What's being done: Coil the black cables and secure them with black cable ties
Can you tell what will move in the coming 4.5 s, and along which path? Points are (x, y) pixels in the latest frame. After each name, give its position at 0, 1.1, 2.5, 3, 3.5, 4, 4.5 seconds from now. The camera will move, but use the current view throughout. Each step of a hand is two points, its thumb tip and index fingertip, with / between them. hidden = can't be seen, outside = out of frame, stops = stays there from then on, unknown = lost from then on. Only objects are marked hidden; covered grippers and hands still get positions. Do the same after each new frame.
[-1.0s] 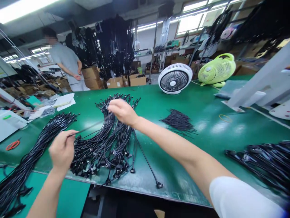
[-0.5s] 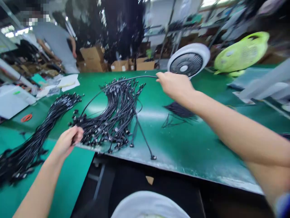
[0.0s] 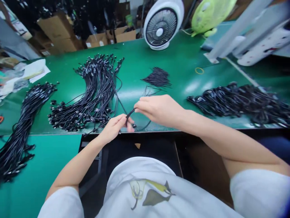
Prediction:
black cable: (130, 114) (125, 102) (139, 109) (136, 109) (139, 109) (139, 115) (146, 119)
left hand: (127, 116)/(131, 122) (108, 104)/(113, 105) (127, 108)/(133, 112) (128, 105)/(131, 113) (134, 111)/(133, 125) (142, 121)/(142, 115) (147, 118)/(150, 124)
right hand: (137, 112)/(137, 113) (164, 119)/(161, 122) (145, 105)/(143, 104) (145, 106)/(141, 103) (146, 100)/(141, 102) (141, 105)/(142, 104) (140, 99)/(141, 101)

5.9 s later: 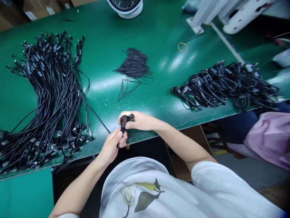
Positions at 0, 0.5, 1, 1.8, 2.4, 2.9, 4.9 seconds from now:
black cable: (124, 122) (115, 118) (126, 120) (111, 149) (105, 136) (117, 125) hidden
left hand: (123, 130)/(124, 136) (116, 122)/(119, 122) (125, 130)/(127, 127) (115, 142)/(114, 145) (110, 142)/(117, 141) (112, 138)/(124, 140) (106, 139)/(103, 131)
right hand: (124, 120)/(125, 120) (150, 85)/(149, 84) (128, 136)/(125, 134) (122, 139)/(123, 139) (108, 139)/(117, 142) (122, 123)/(123, 128) (168, 103)/(159, 101)

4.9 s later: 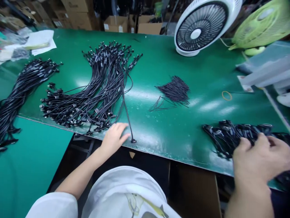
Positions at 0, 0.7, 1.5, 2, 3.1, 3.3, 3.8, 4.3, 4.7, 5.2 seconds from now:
black cable: hidden (92, 99) (110, 62) (137, 131) (127, 123) (135, 130) (138, 136) (138, 153) (143, 161) (149, 156)
left hand: (129, 133)/(128, 126) (84, 103)/(87, 101) (47, 112)/(52, 119) (134, 131)/(136, 138) (112, 124)/(114, 128) (136, 139)/(137, 140) (133, 133)/(131, 146) (136, 163)/(135, 162) (144, 157)/(147, 168) (150, 151)/(147, 161)
right hand: (207, 131)/(194, 127) (103, 96)/(98, 89) (158, 34)/(163, 30) (143, 136)/(141, 134) (166, 140)/(166, 144) (138, 157)/(141, 159) (149, 130)/(144, 138) (148, 138)/(138, 140) (162, 128)/(146, 144) (169, 124)/(154, 134)

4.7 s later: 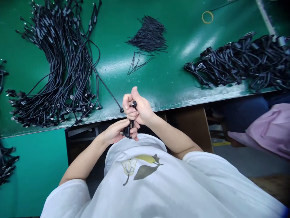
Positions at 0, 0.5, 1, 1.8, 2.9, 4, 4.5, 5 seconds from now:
black cable: (130, 122) (135, 116) (130, 107) (134, 95) (115, 99) (125, 98) (118, 94) (183, 68)
black cable tie: hidden hidden hidden (127, 99) (116, 100) hidden hidden hidden
left hand: (130, 119)/(138, 127) (136, 113)/(137, 122) (132, 107)/(133, 116) (134, 98)/(137, 101) (116, 100)/(119, 98) (133, 116)/(134, 118) (121, 99)/(125, 91) (95, 117)/(90, 107)
right hand: (134, 82)/(127, 107) (141, 76)/(134, 94) (146, 70)/(144, 75) (136, 105)/(134, 107) (118, 97)/(122, 104) (127, 97)/(131, 104) (122, 106)/(122, 97) (181, 79)/(183, 83)

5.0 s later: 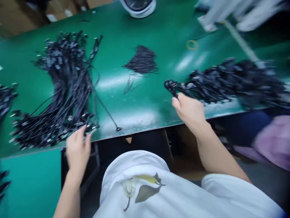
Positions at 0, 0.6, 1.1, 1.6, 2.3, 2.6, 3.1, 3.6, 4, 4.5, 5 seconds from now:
black cable: hidden hidden (45, 109) (47, 104) (109, 132) (121, 117) (111, 120) (113, 128) (102, 116) (103, 115) (101, 117)
left hand: (91, 138)/(86, 127) (73, 141)/(73, 134) (44, 156)/(50, 153) (44, 152)/(54, 153) (95, 141)/(107, 132) (71, 128)/(74, 123) (95, 134)/(101, 136) (94, 138)/(102, 142) (74, 124)/(77, 120) (81, 123)/(87, 122) (74, 128)/(79, 128)
right hand: (172, 99)/(175, 102) (184, 85)/(189, 79) (33, 60)/(48, 57) (105, 75)/(102, 63) (117, 127)/(124, 120) (168, 116)/(161, 112) (138, 136)/(146, 135) (135, 108)/(138, 109) (149, 114)/(143, 111) (148, 109)/(143, 105) (150, 105)/(147, 103)

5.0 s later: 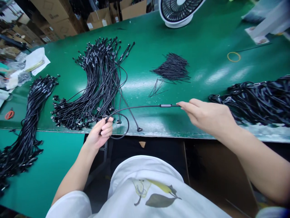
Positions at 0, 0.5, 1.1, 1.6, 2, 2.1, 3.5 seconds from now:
black cable: (130, 113) (137, 119) (143, 128) (145, 139) (143, 137) (141, 137) (132, 119)
left hand: (107, 117)/(111, 118) (131, 119)/(137, 125) (141, 129)/(139, 139) (147, 138)/(149, 143) (143, 137)/(144, 144) (143, 138)/(143, 145) (128, 127)/(131, 124)
right hand: (183, 110)/(178, 108) (141, 113)/(141, 111) (148, 109)/(144, 112) (146, 109)/(140, 118) (147, 138)/(149, 139) (145, 139)/(148, 140) (129, 132)/(129, 132)

